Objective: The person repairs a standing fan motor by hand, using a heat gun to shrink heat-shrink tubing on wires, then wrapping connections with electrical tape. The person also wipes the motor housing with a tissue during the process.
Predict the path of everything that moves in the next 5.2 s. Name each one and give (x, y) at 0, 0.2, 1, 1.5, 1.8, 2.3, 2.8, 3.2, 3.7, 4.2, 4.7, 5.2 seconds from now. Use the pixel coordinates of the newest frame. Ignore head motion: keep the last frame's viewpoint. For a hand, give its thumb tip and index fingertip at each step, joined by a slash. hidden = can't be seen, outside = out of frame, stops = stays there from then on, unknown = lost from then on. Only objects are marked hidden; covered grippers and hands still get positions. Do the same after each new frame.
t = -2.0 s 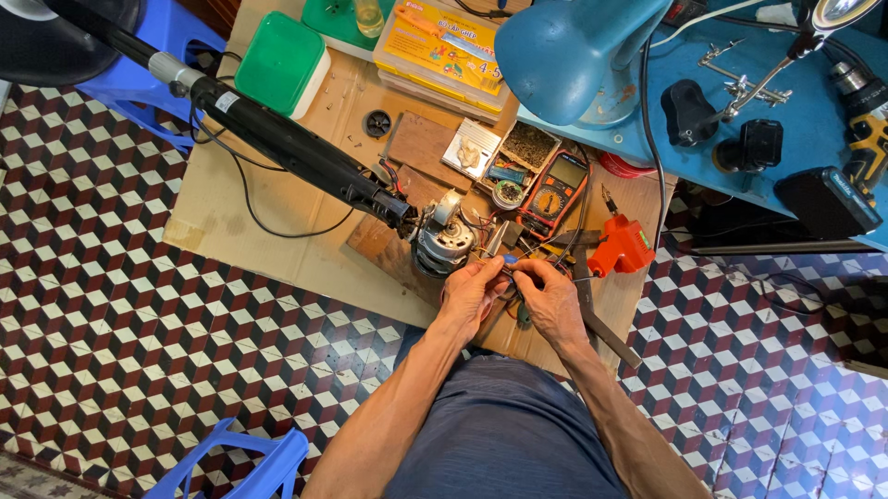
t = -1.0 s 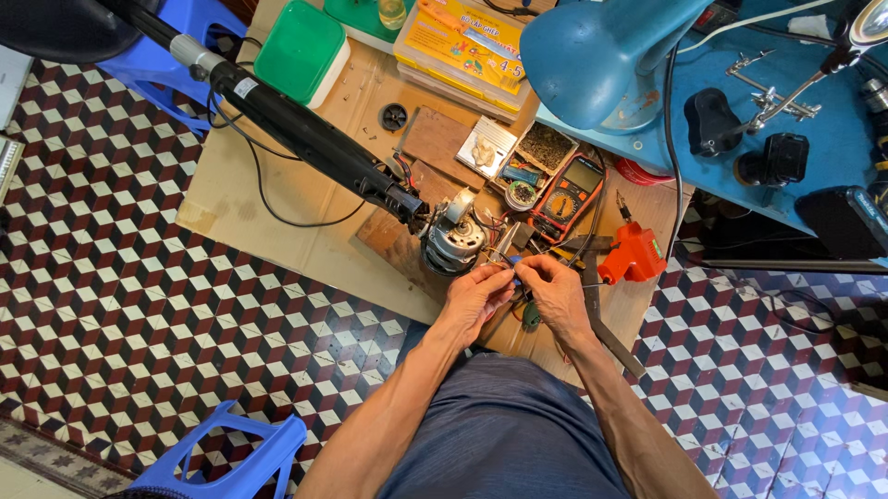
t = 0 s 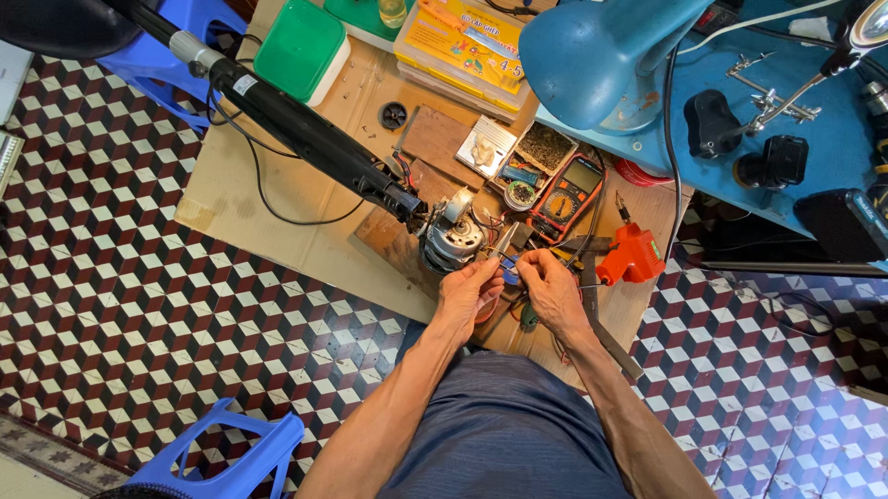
left hand: (491, 261)/(495, 266) (493, 262)/(497, 268) (503, 267)/(508, 273) (503, 265)/(508, 270) (506, 257)/(509, 263) (509, 255)/(513, 262) (509, 254)/(513, 259) (510, 252)/(511, 255) (516, 267)/(515, 255) (463, 318)/(483, 319) (385, 307)/(459, 319) (323, 309)/(317, 250)
right hand: (522, 262)/(522, 265) (523, 262)/(522, 265) (522, 262)/(521, 267) (523, 262)/(523, 266) (524, 260)/(523, 264) (538, 257)/(524, 259) (539, 259)/(527, 258) (541, 258)/(530, 254) (589, 292)/(581, 275) (544, 326)/(538, 331) (495, 328)/(508, 303) (445, 340)/(467, 326)

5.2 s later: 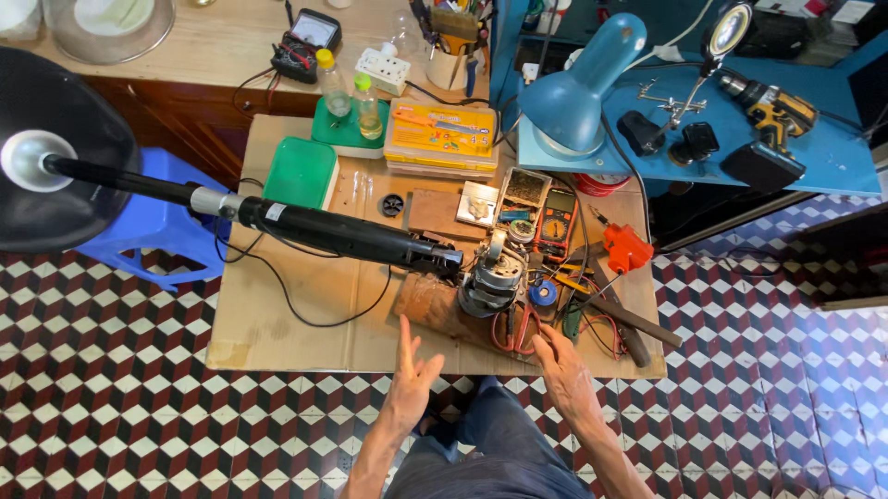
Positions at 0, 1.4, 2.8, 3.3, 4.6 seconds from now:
left hand: (433, 359)/(400, 316) (318, 218)/(344, 227) (242, 258)/(263, 256) (228, 278)/(245, 274) (50, 245)/(131, 249)
right hand: (541, 340)/(544, 328) (435, 214)/(425, 216) (357, 243)/(371, 232) (323, 250)/(338, 243) (169, 292)/(228, 279)

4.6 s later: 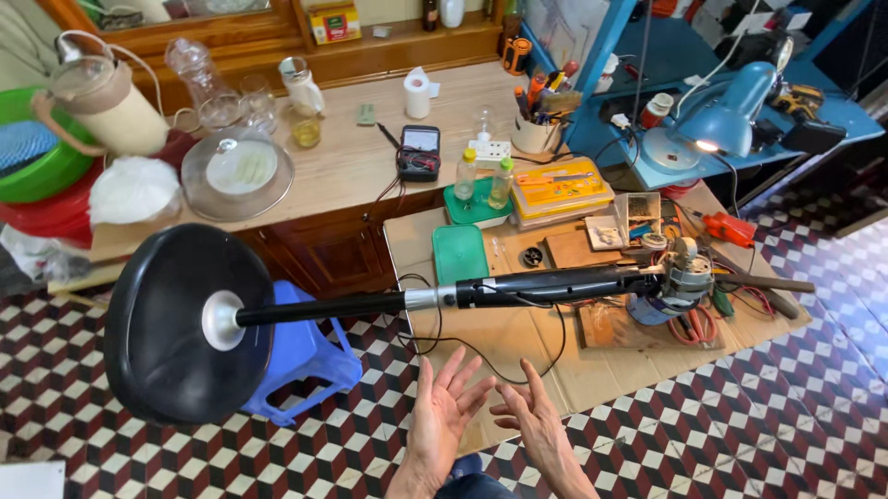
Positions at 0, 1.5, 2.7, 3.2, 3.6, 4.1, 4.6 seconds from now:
small pale green labeled box: (366, 114) (401, 114) (455, 392) (482, 353) stops
white toilet paper roll: (416, 94) (416, 94) (416, 94) (416, 94) (416, 94) (450, 117) (442, 127)
left hand: (420, 362)/(462, 350) (411, 103)/(389, 84) (449, 380)/(428, 400) (444, 245)/(442, 245) (400, 112)/(406, 112) (434, 77)/(432, 64) (411, 96)/(418, 90)
right hand: (512, 387)/(528, 362) (435, 232)/(450, 232) outside (527, 315)/(524, 305) (446, 108)/(447, 111) (437, 59)/(438, 65) (434, 88)/(443, 103)

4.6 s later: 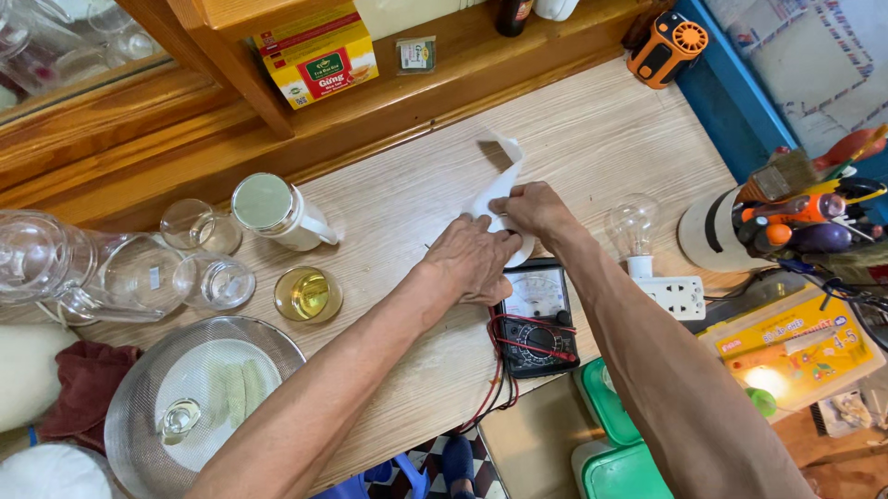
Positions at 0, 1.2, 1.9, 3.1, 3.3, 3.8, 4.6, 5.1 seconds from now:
white toilet paper roll: (511, 241) (552, 250) stops
white piece of tissue: (499, 173) (778, 484) outside hidden hidden outside outside outside
left hand: (495, 278)/(497, 253) (764, 351)/(728, 326) outside outside outside outside outside outside
right hand: (498, 198)/(511, 209) outside/(821, 477) outside outside outside outside outside outside

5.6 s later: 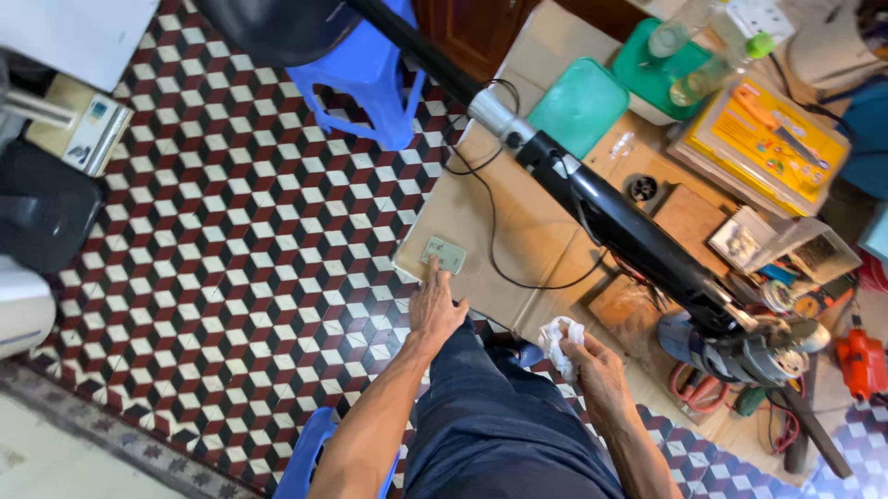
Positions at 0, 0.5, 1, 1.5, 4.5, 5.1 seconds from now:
white piece of tissue: (562, 344) (556, 350) (586, 343) (668, 375) hidden (765, 340)
left hand: (465, 301)/(447, 272) (454, 292)/(436, 265) (592, 357)/(606, 330) (668, 352)/(676, 364) (870, 248)/(846, 234) (771, 339)/(749, 331)
right hand: (563, 343)/(555, 329) (562, 348)/(549, 335) (591, 341)/(575, 327) (674, 379)/(662, 365) outside outside

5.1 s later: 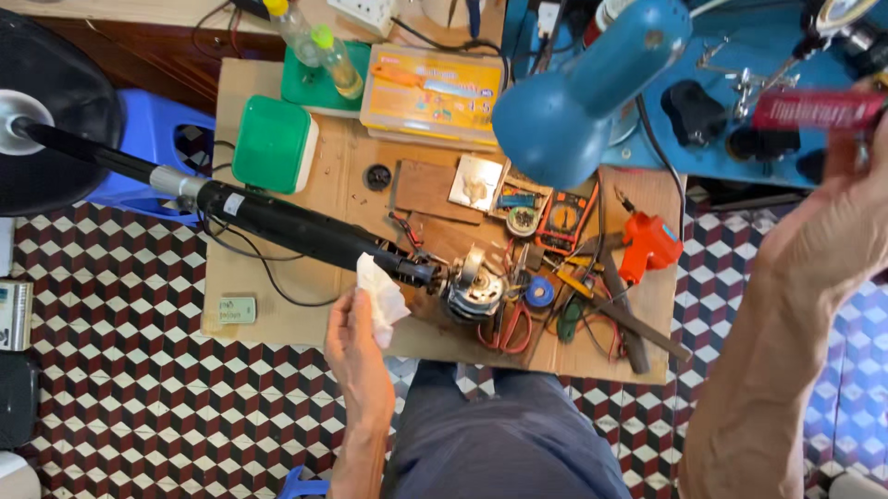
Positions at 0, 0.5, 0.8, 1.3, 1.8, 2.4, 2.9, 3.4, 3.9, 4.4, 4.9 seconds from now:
white piece of tissue: (380, 298) (466, 402) (498, 386) (494, 400) (532, 344) (532, 345) (525, 353) (517, 350) stops
red lighter: (816, 111) (574, 342) (563, 331) (541, 333) (585, 357) (550, 315) (543, 322) (550, 322) (551, 319) (539, 351) (527, 327)
left hand: (361, 300)/(374, 293) (468, 362)/(469, 366) (494, 354)/(498, 350) (493, 361)/(492, 356) (527, 313)/(518, 301) (523, 308)/(524, 307) (516, 314)/(522, 315) stops
right hand: (868, 123)/(861, 100) (584, 321)/(576, 306) (558, 305)/(548, 312) (542, 306)/(533, 329) (585, 328)/(571, 337) (541, 316)/(535, 310) (540, 309)/(536, 315) (538, 314)/(530, 315) (538, 312)/(529, 314) (550, 328)/(532, 334) (542, 309)/(524, 327)

